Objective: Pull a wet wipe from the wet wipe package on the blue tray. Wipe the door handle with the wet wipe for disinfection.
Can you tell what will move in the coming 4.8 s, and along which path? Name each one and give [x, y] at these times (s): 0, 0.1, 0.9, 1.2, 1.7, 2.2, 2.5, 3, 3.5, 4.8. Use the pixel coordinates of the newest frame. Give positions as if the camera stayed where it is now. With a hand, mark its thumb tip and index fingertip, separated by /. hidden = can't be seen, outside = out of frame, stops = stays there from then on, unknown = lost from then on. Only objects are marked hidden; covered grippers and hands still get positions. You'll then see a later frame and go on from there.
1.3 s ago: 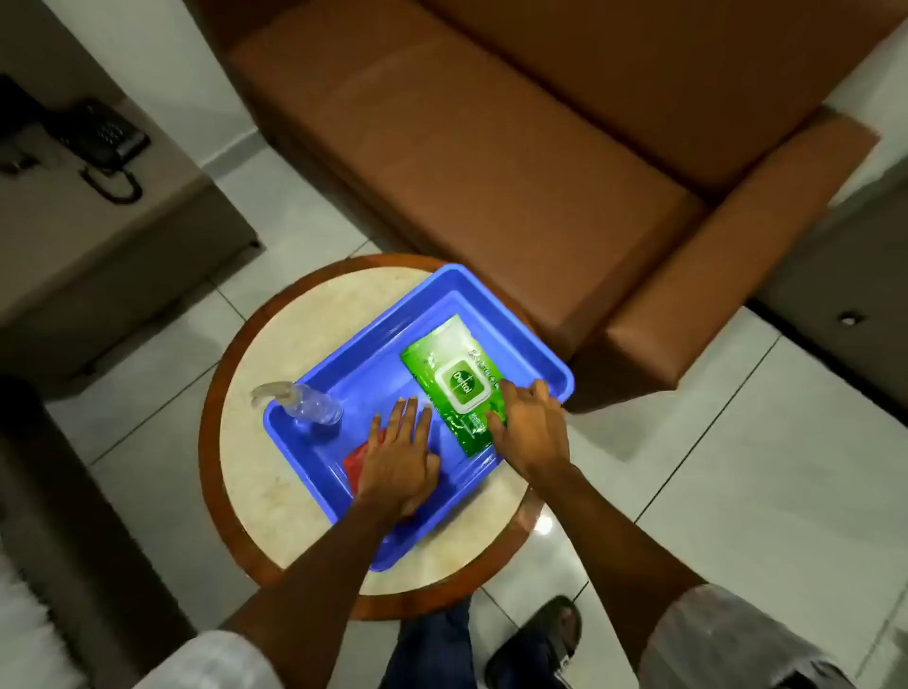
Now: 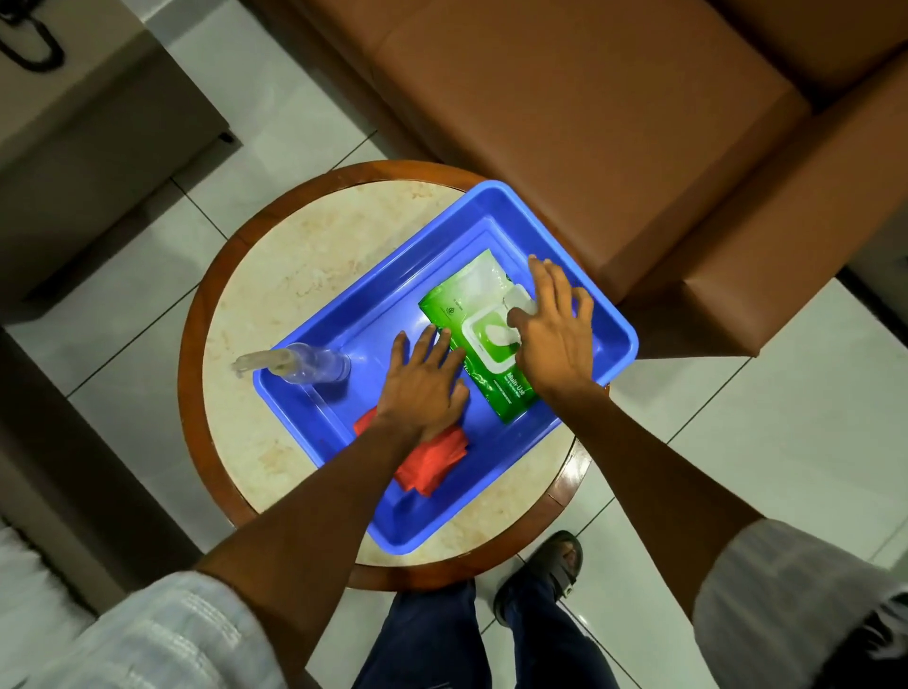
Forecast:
white wet wipe: hidden hidden [494, 349] [557, 366] [570, 375] outside outside outside outside hidden
left hand: [465, 377]/[461, 345] [468, 375]/[461, 340] [475, 380]/[463, 344] [474, 358]/[495, 298] [515, 409]/[493, 348] outside outside unknown
right hand: [530, 337]/[523, 334] [516, 339]/[523, 348] [496, 356]/[505, 354] [562, 369]/[574, 371] [581, 380]/[592, 365] outside outside outside outside unknown

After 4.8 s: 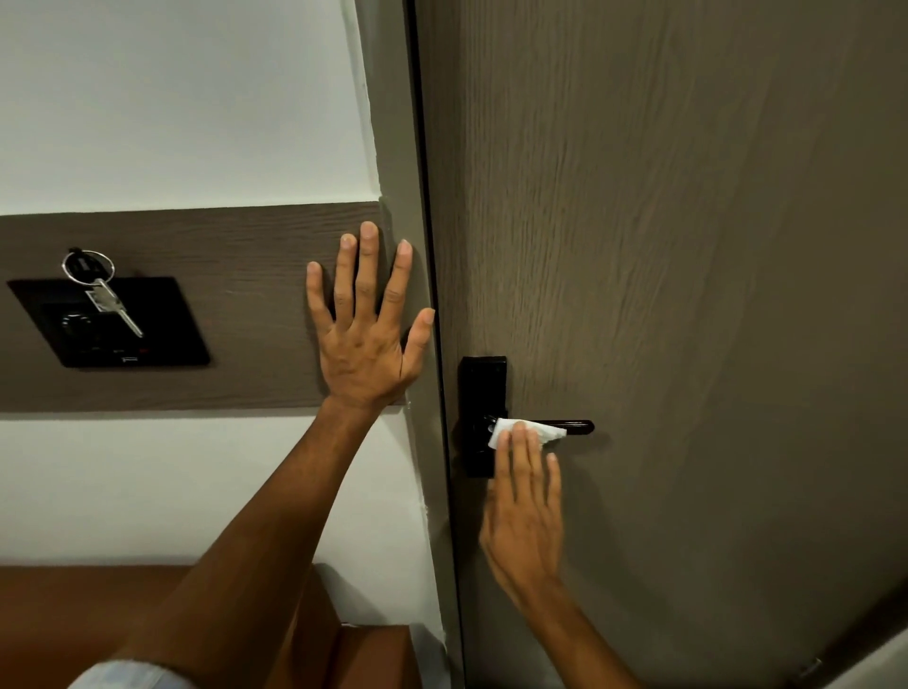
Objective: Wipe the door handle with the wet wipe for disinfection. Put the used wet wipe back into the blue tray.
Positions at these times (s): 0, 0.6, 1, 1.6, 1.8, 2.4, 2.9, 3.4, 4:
white wet wipe: [525, 433] [564, 435] [491, 414] [580, 429] [528, 425] [540, 420] outside hidden hidden
left hand: [423, 302]/[398, 242] [423, 299]/[398, 239] [424, 300]/[398, 238] [425, 299]/[398, 237] [424, 299]/[396, 237] [426, 306]/[402, 246] outside unknown
right hand: [500, 495]/[511, 435] [545, 509]/[549, 436] [483, 493]/[470, 416] [572, 505]/[565, 432] [527, 504]/[509, 434] [553, 467]/[531, 428] outside/[528, 668] outside unknown

